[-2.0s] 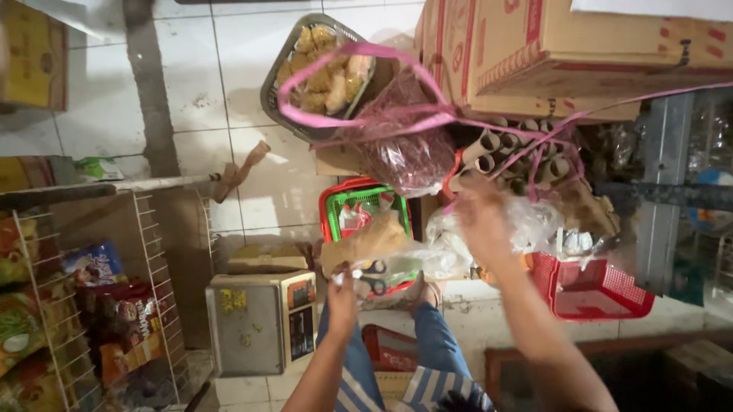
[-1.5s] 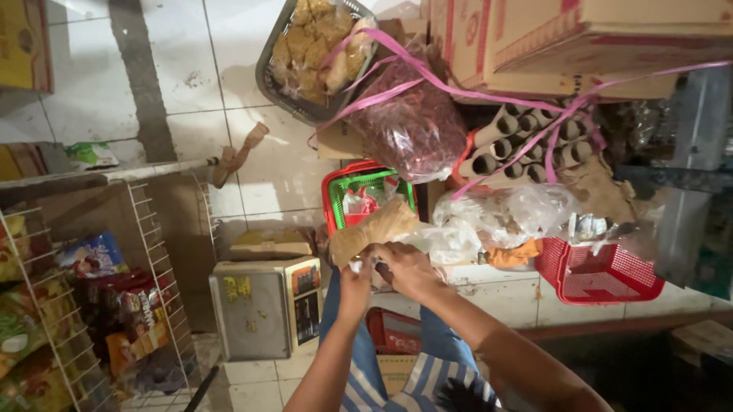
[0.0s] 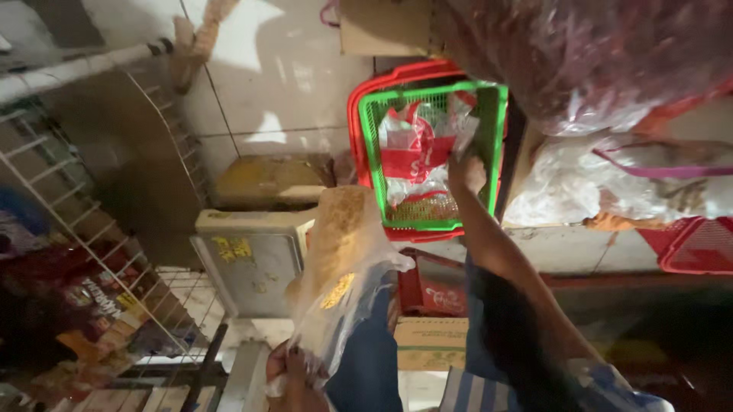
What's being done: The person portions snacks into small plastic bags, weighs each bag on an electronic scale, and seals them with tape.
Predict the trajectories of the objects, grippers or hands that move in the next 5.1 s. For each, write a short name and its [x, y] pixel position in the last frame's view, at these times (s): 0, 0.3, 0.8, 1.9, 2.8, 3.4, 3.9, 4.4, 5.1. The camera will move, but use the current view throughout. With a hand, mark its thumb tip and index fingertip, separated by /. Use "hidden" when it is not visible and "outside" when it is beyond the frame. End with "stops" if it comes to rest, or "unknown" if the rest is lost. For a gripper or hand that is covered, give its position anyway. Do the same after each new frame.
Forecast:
clear plastic bag of yellow snacks: [341, 269] [343, 272] [344, 277] [348, 273] outside outside outside outside outside
white pack of small plastic bags: [465, 137] [461, 150] [452, 179] [455, 145] [515, 337] outside outside outside outside
left hand: [295, 356]/[297, 345] [303, 351]/[305, 341] [303, 345]/[305, 338] [309, 348]/[309, 341] outside outside outside outside outside
right hand: [450, 157]/[466, 157] [451, 167]/[456, 173] [446, 188]/[445, 194] [430, 151]/[440, 153] [480, 374]/[494, 363] outside outside outside outside

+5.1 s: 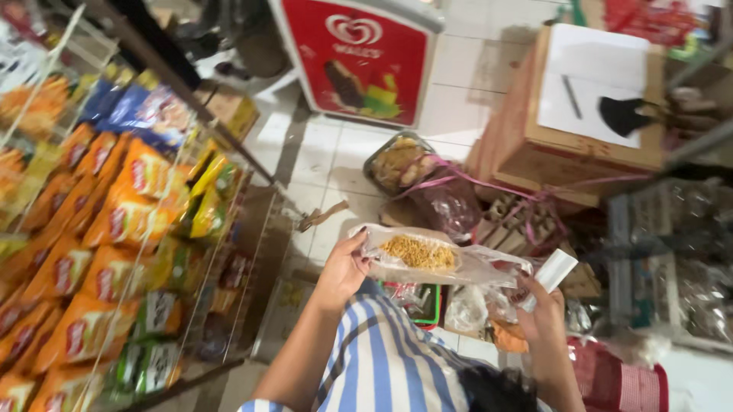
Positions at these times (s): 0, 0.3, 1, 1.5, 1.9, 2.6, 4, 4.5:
clear plastic bag of yellow snacks: [420, 255] [389, 244] [351, 198] [372, 188] [396, 234] [425, 287] [435, 268] [435, 268]
white pack of small plastic bags: [551, 275] [488, 215] [396, 123] [425, 120] [450, 154] [448, 217] [458, 258] [477, 262]
red plastic stool with cardboard on top: outside outside outside outside outside outside [408, 369] [405, 403]
left hand: [360, 233]/[367, 232] [331, 227]/[337, 221] [293, 203]/[299, 200] [309, 198]/[315, 195] [324, 239]/[328, 232] [368, 310]/[371, 305] [402, 306]/[401, 308] [421, 367]/[421, 368]
right hand: [526, 279]/[526, 271] [470, 229]/[470, 227] [382, 140]/[376, 131] [412, 134]/[409, 126] [437, 171]/[428, 164] [441, 236]/[435, 232] [451, 265]/[451, 261] [467, 263]/[471, 257]

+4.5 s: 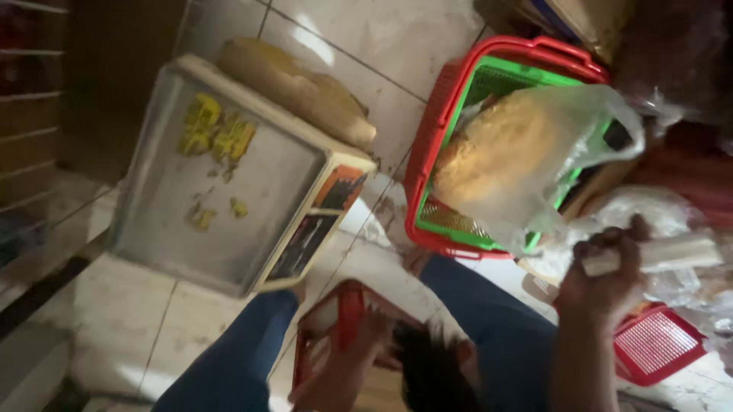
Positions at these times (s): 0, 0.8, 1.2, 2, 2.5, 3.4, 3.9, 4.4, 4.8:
white pack of small plastic bags: [659, 254] outside outside outside outside outside outside outside outside
electronic scale with steel tray: [238, 183] [238, 183] [238, 183] [240, 196] [234, 213] [250, 263] stops
red plastic stool with cardboard on top: [355, 349] [396, 328] [374, 319] stops
left hand: [394, 323]/[391, 315] [386, 264]/[380, 248] [348, 273]/[353, 246] [191, 306]/[196, 304] [177, 319]/[181, 318] [212, 332]/[214, 312] [341, 343]/[341, 325] [231, 385]/[238, 366] [203, 405]/[205, 386]
right hand: [622, 238]/[635, 220] [597, 284]/[624, 264] [388, 292]/[392, 266] [244, 163]/[243, 139] [239, 177]/[242, 170] [304, 291]/[287, 279] [359, 359]/[355, 353] [370, 357]/[359, 350] [356, 376]/[347, 368]

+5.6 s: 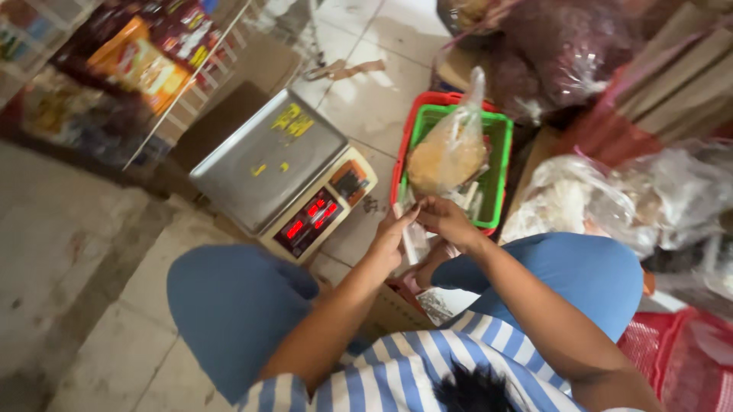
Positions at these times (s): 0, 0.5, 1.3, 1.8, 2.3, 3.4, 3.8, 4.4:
white pack of small plastic bags: [407, 235] [373, 248] [444, 222] [417, 202] stops
small clear plastic bag: hidden [488, 171] [600, 120] [485, 139] [446, 182] [419, 178] [410, 175] [406, 161]
left hand: [411, 211]/[413, 205] [373, 221]/[371, 224] [435, 196]/[425, 191] [445, 240]/[436, 225] [396, 222]/[396, 212] [382, 168]/[382, 170] [397, 176]/[398, 175] [377, 166]/[377, 159]
right hand: [416, 216]/[415, 212] [513, 146]/[509, 150] [608, 126]/[614, 128] [495, 149]/[497, 143] [452, 180]/[457, 179] [455, 185]/[454, 182] [428, 187]/[432, 144] [440, 164]/[437, 162]

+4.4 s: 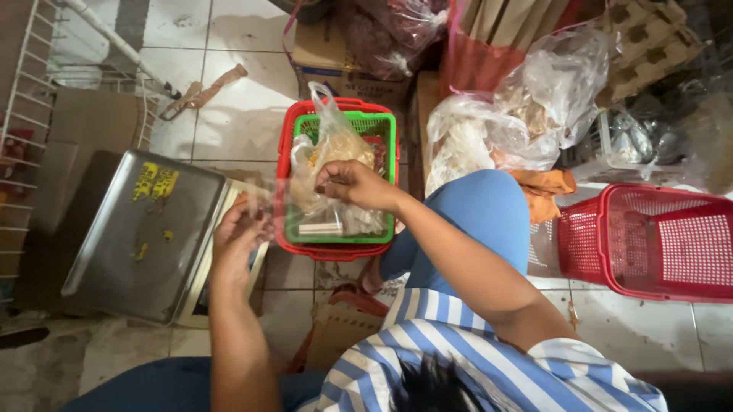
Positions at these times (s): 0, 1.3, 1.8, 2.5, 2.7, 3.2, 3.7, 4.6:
clear plastic bag of yellow snacks: [338, 154] [338, 154] [338, 154] [318, 193] [324, 185] [332, 171] stops
nested green and red plastic baskets: [338, 180] [338, 180] [338, 180] [332, 195] [338, 192] [337, 181] stops
small clear plastic bag: [286, 200] [321, 219] [316, 217] [326, 272] [329, 284] [271, 294] [262, 303] [270, 261]
left hand: [258, 217]/[256, 209] [329, 222]/[325, 213] [301, 216]/[301, 212] [325, 244]/[318, 245] [320, 249]/[324, 258] [257, 304]/[263, 311] [250, 319]/[250, 324] [247, 255]/[247, 252]
right hand: [322, 190]/[319, 189] [319, 201]/[328, 207] [335, 212]/[339, 207] [334, 184]/[330, 163] [340, 200]/[342, 187] [265, 267]/[269, 270] [259, 276]/[261, 278] [201, 174]/[204, 183]

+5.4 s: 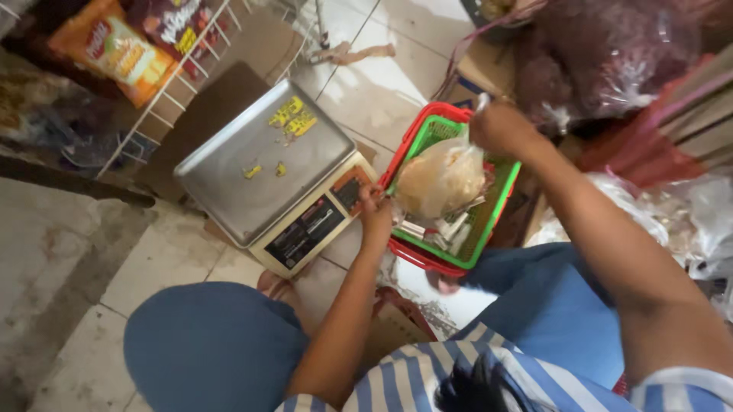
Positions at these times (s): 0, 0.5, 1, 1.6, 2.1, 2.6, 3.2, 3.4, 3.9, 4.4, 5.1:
clear plastic bag of yellow snacks: [442, 177] [448, 175] [435, 215] [437, 223] [434, 211] [427, 205] [440, 216] [446, 217] [446, 207] [457, 211] [449, 208]
small clear plastic bag: [392, 209] [420, 166] [401, 235] [391, 239] [386, 231] hidden hidden hidden hidden hidden hidden
left hand: [389, 198]/[382, 189] [425, 170]/[423, 168] [403, 208]/[403, 205] [390, 220]/[394, 211] [378, 212]/[382, 208] [390, 208]/[390, 202] [395, 198]/[384, 195] [434, 188]/[419, 178] [421, 199]/[422, 187] [441, 177]/[432, 166] [434, 189]/[431, 187]
right hand: [468, 138]/[464, 137] [446, 214]/[450, 210] [481, 255]/[469, 241] [489, 207]/[481, 200] [484, 194]/[485, 182] [475, 238]/[472, 211] [492, 261]/[487, 209] [486, 257]/[479, 215] [471, 233]/[464, 200] [433, 232]/[432, 201] [463, 212]/[465, 193]

